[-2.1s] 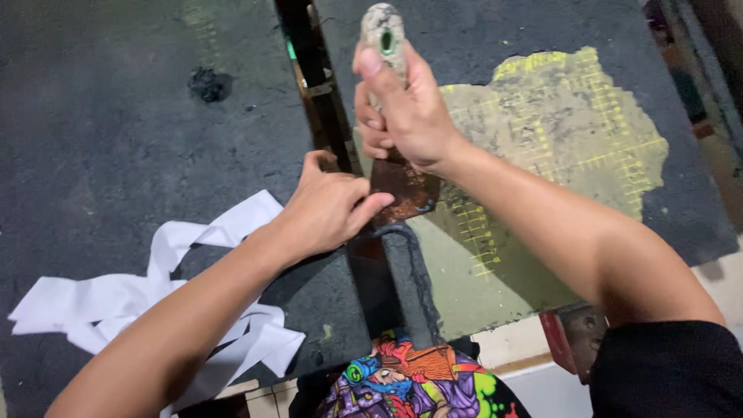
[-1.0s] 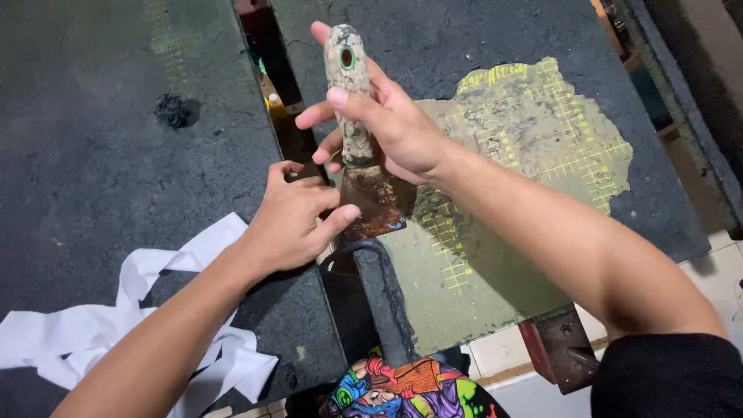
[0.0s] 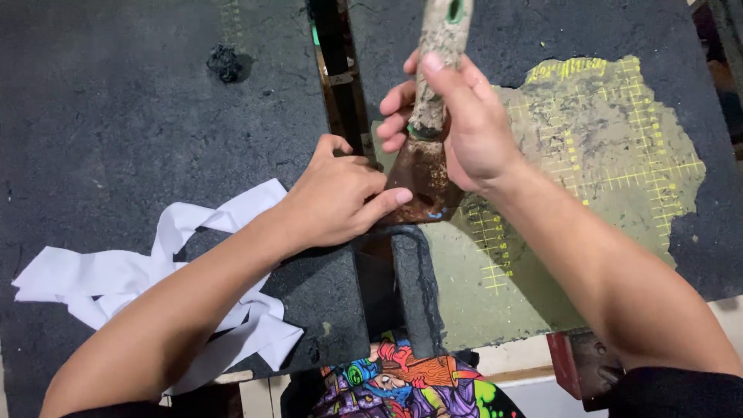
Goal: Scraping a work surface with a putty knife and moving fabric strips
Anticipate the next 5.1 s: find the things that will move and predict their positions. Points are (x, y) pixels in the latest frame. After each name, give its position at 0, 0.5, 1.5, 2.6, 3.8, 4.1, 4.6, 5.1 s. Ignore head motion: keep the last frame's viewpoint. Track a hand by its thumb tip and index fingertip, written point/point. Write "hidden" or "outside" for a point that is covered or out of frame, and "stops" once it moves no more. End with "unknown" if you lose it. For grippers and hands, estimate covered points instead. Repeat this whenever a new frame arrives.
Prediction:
rusty putty knife with crusted handle: (428, 118) (439, 119) (490, 122) (458, 109) (441, 109) (455, 107) (451, 111) (451, 119)
rolled strip of dark residue: (389, 231) (387, 228) (406, 231) (403, 230) (392, 231) (390, 231) (391, 227) (404, 232)
left hand: (408, 197)/(364, 208) (400, 207)/(366, 210) (396, 234)/(409, 224) (384, 287)/(405, 245) (365, 302)/(374, 270) (363, 300)/(372, 273) (386, 293)/(365, 285) (406, 217)/(397, 202)
right hand: (427, 60)/(410, 69) (438, 72)/(428, 68) (526, 45)/(482, 72) (483, 70)/(443, 94) (458, 62)/(427, 93) (504, 31)/(451, 65) (477, 57)/(439, 84) (474, 70)/(427, 91)

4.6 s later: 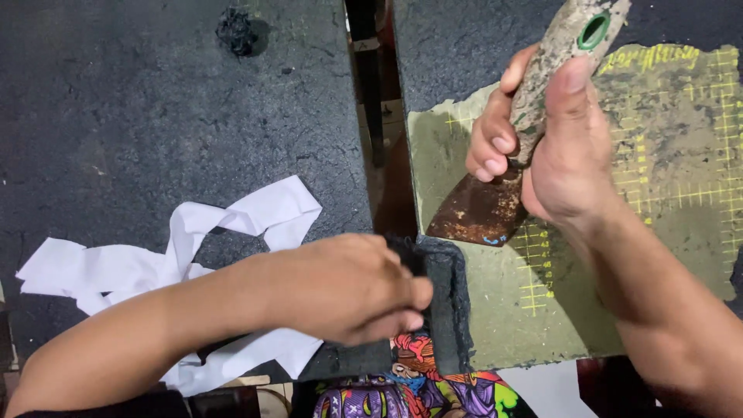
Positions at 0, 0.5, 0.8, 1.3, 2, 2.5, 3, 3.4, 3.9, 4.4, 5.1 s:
rusty putty knife with crusted handle: (525, 128) (522, 137) (529, 139) (529, 144) (539, 141) (536, 149) (517, 150) (509, 160) (507, 153) (508, 164) (511, 158)
rolled strip of dark residue: (427, 246) (437, 246) (439, 247) (436, 249) (442, 248) (439, 251) (441, 253) (443, 255) (445, 257) (436, 257) (435, 252)
left hand: (420, 324)/(395, 310) (441, 230)/(431, 211) (441, 228)/(425, 217) (440, 245)/(413, 226) (434, 249)/(432, 239) (429, 253)/(423, 249) (428, 258)/(427, 251) (431, 262)/(435, 252) (435, 264)/(440, 249) (429, 243)/(422, 222) (432, 237)/(421, 216)
right hand: (581, 67)/(509, 88) (571, 84)/(491, 93) (594, 79)/(499, 94) (608, 80)/(496, 95) (646, 68)/(536, 63) (614, 90)/(520, 85) (563, 103)/(482, 126) (525, 115)/(465, 150) (486, 126)/(453, 150) (518, 125)/(472, 146) (530, 128)/(461, 154)

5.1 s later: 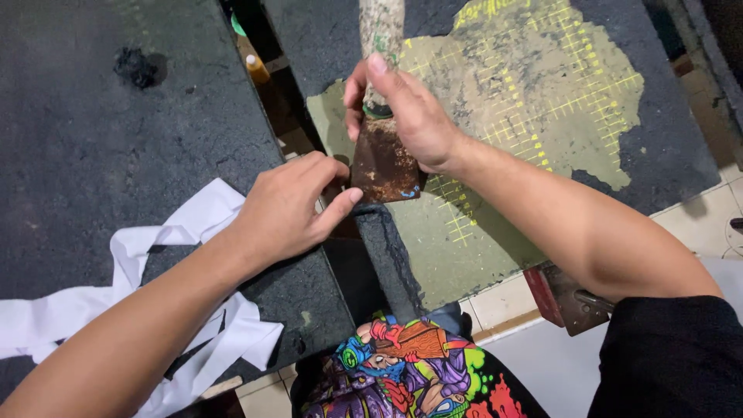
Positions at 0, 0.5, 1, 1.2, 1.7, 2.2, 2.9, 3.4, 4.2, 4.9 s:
rusty putty knife with crusted handle: (380, 95) (381, 97) (378, 98) (379, 97) (378, 99) (382, 102) (401, 88) (390, 96) (375, 100) (404, 82)
left hand: (357, 195)/(344, 181) (324, 166)/(320, 139) (302, 146)/(292, 100) (303, 145)/(294, 111) (339, 189)/(335, 182) (345, 225)/(331, 200) (346, 203)/(331, 207) (340, 198)/(330, 213) (343, 199)/(332, 214) (368, 222)/(367, 195)
right hand: (374, 60)/(346, 108) (369, 66)/(338, 113) (346, 89)/(338, 113) (351, 82)/(339, 110) (377, 56)/(347, 85) (369, 67)/(353, 87) (398, 48)/(380, 66) (377, 64)/(370, 68) (347, 87)/(351, 93) (401, 34)/(377, 51)

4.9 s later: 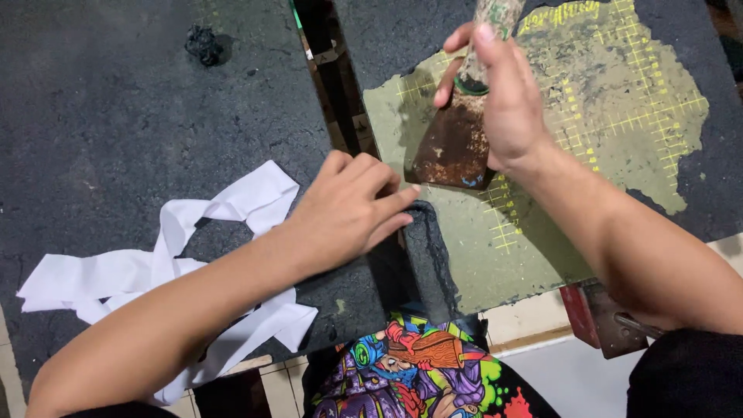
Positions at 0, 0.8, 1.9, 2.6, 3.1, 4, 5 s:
rusty putty knife with crusted handle: (474, 81) (470, 86) (476, 81) (460, 94) (455, 99) (466, 89) (449, 103)
left hand: (412, 219)/(414, 191) (409, 212)/(400, 215) (391, 263)/(402, 231) (404, 189)/(395, 174) (405, 194)/(390, 189) (406, 176)/(400, 172) (403, 199)/(382, 197)
right hand: (482, 32)/(448, 48) (469, 40)/(442, 80) (490, 30)/(455, 74) (463, 67)/(431, 102) (457, 80)/(424, 113) (493, 33)/(446, 75) (466, 64)/(426, 107)

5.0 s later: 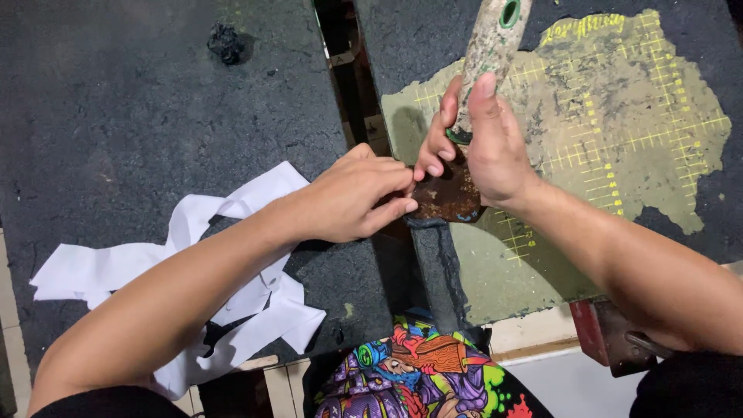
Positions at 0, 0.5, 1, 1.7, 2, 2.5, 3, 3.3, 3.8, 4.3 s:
rusty putty knife with crusted handle: (468, 116) (474, 113) (522, 96) (502, 102) (500, 107) (499, 110) (500, 108) (497, 108) (497, 108) (485, 109)
left hand: (415, 208)/(394, 205) (412, 203)/(392, 206) (415, 228)/(424, 203) (418, 230)/(416, 222) (416, 226)/(412, 216) (424, 210)/(400, 229) (398, 300)/(384, 261) (410, 214)/(388, 211) (407, 207)/(393, 221) (394, 209)/(395, 222)
right hand: (488, 79)/(444, 118) (486, 89)/(445, 128) (564, 35)/(505, 84) (541, 42)/(480, 86) (536, 50)/(478, 93) (530, 56)/(473, 93) (530, 54)/(474, 92) (537, 54)/(469, 95) (532, 54)/(466, 93) (496, 58)/(445, 69)

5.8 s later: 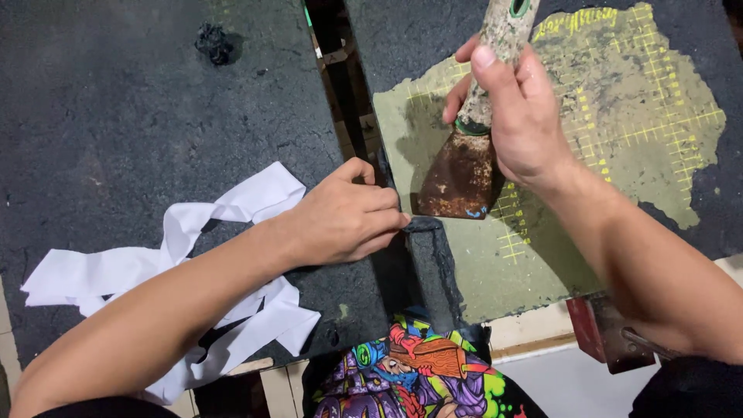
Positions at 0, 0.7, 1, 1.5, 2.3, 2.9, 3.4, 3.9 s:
rusty putty knife with crusted handle: (478, 110) (496, 107) (488, 111) (495, 115) (515, 109) (517, 121) (528, 116) (541, 120)
rolled strip of dark residue: (418, 224) (417, 222) (421, 223) (419, 223) (436, 232) (430, 230) (429, 228) (434, 226)
left hand: (400, 228)/(396, 224) (402, 227)/(410, 203) (402, 229)/(399, 233) (401, 211)/(383, 231) (433, 230)/(434, 221) (417, 227)/(426, 230) (431, 246)/(430, 219) (433, 224)/(432, 209)
right hand: (477, 56)/(463, 57) (504, 39)/(509, 45) (493, 52)/(494, 47) (483, 56)/(487, 63) (542, 19)/(487, 25) (558, 26)/(521, 57) (564, 23)/(530, 55) (583, 22)/(526, 50)

